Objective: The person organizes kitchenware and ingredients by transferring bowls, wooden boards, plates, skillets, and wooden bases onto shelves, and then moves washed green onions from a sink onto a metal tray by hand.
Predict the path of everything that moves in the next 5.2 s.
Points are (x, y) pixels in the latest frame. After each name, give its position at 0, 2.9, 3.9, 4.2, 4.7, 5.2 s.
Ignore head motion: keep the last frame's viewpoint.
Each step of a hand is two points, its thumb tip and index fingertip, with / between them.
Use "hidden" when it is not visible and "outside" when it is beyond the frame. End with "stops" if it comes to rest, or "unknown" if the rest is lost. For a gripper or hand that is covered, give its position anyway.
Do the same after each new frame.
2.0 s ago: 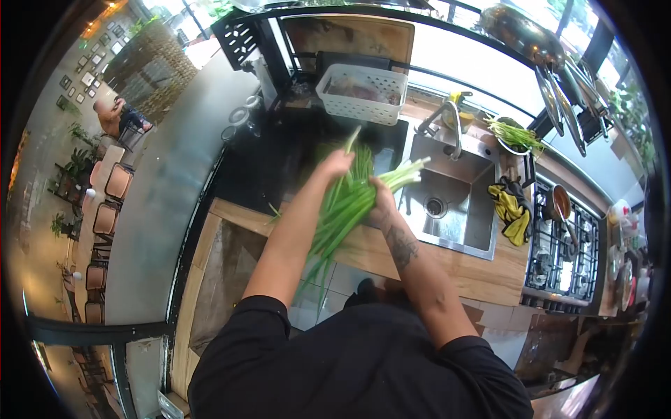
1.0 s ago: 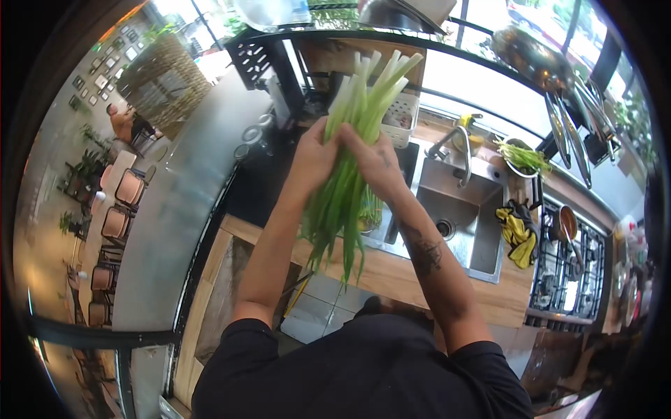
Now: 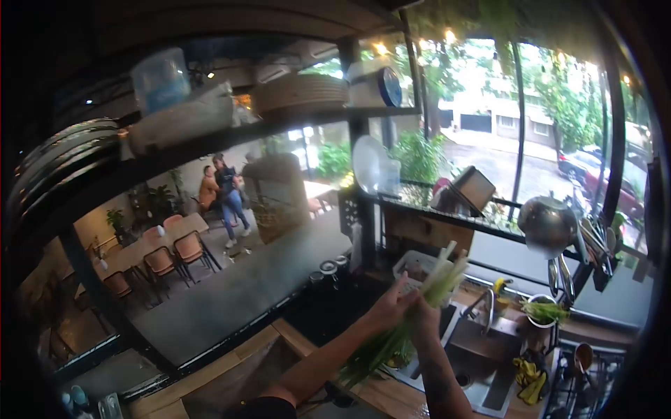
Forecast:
left hand: (412, 289)/(413, 283) outside unknown

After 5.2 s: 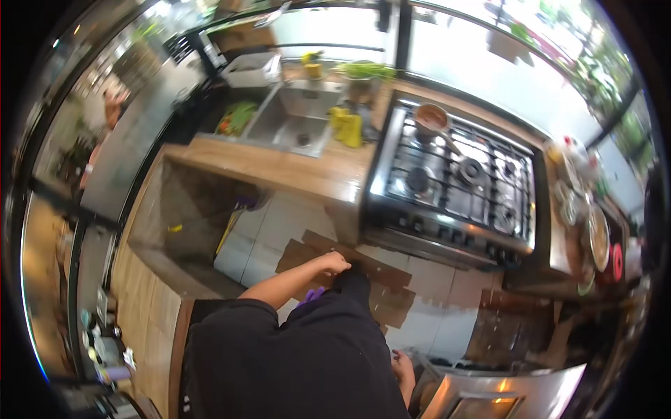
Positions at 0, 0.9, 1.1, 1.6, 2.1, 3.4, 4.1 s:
bunch of long green beans: (240, 115) (227, 89) (207, 66) (200, 73) (229, 71) outside outside
left hand: (350, 267)/(343, 268) (236, 106)/(228, 102) (195, 76)/(194, 75) (187, 70)/(183, 69) (191, 68)/(209, 55) outside/(474, 418) (496, 355)/(495, 352)
right hand: (386, 357)/(394, 352) (343, 291)/(355, 290) (352, 286)/(361, 287) (361, 272)/(366, 274) (352, 295)/(356, 300) (331, 386)/(329, 384) (455, 416)/(452, 417)

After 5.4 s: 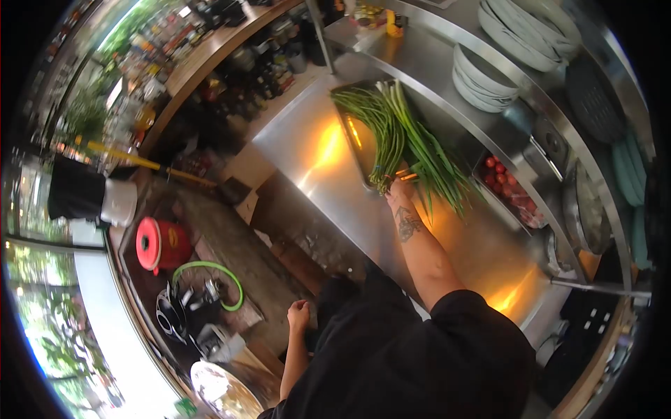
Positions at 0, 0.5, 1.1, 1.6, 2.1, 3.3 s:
rectangular metal tray: (380, 136) (384, 120) (384, 120) hidden hidden hidden
left hand: (308, 302)/(305, 301) (335, 178)/(338, 180) (396, 149)/(403, 157) (438, 364)/(441, 354) (489, 400)/(495, 388) outside
right hand: (397, 175)/(396, 176) (404, 233)/(400, 234) (374, 343)/(373, 344) (405, 392)/(396, 386) outside outside

